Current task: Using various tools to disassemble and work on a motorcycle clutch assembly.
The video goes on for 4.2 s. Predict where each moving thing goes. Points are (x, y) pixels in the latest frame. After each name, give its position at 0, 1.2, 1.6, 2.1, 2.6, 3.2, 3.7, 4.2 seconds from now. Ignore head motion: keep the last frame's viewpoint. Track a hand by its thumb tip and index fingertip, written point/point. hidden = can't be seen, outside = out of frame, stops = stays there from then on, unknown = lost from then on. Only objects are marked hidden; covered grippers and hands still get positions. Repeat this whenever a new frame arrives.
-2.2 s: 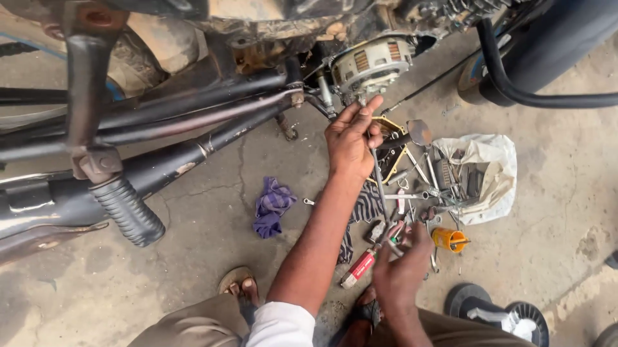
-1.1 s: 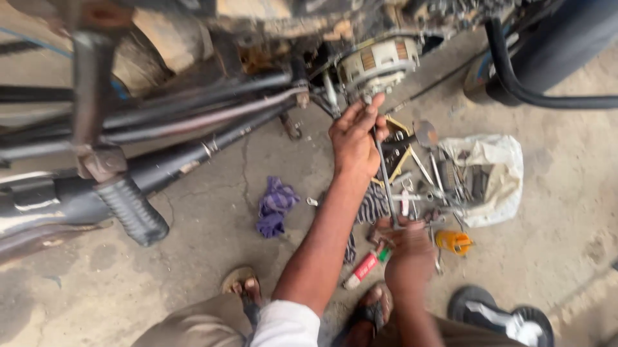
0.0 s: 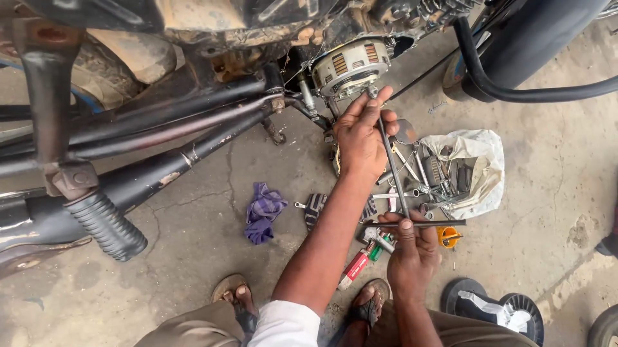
left hand: (374, 101)/(377, 87) (374, 97)/(377, 90) (375, 99)/(375, 87) (375, 99)/(376, 87) (377, 97)/(377, 86) (369, 100)/(373, 86) (357, 106)/(361, 96) (379, 124)/(391, 114)
right hand: (405, 223)/(407, 211) (421, 225)/(402, 230) (404, 223)/(417, 213) (424, 221)/(405, 220) (420, 206)/(401, 208) (399, 221)/(404, 207) (395, 217)/(404, 209) (424, 210)/(407, 202)

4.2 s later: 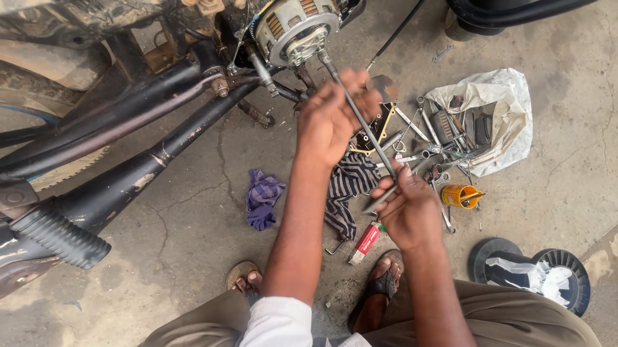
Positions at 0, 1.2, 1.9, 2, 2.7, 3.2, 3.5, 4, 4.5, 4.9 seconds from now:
T-handle socket wrench: (364, 124) (366, 123) (364, 127) (361, 126) (363, 123) (370, 128) (377, 129) (368, 128) (354, 124) (354, 125)
left hand: (336, 85)/(348, 71) (357, 110)/(365, 105) (378, 121)/(364, 127) (375, 118)/(371, 120) (367, 120)/(358, 121) (380, 131)/(384, 125) (384, 129)/(381, 133) (310, 87)/(294, 72) (303, 79)/(286, 62) (311, 84)/(293, 62)
right hand: (406, 169)/(387, 164) (402, 178)/(387, 180) (400, 182)/(410, 174) (405, 174)/(392, 175) (392, 181)/(414, 157) (412, 179)/(395, 196) (405, 196)/(433, 185) (413, 182)/(399, 183) (413, 172)/(398, 173) (408, 173)/(393, 173)

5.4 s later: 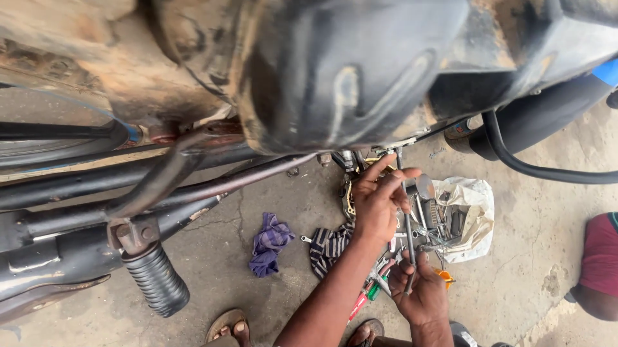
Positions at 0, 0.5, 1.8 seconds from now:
T-handle socket wrench: (407, 214) (411, 214) (460, 268)
right hand: (425, 254)/(407, 257) (429, 256)/(419, 250) (474, 309)/(473, 305)

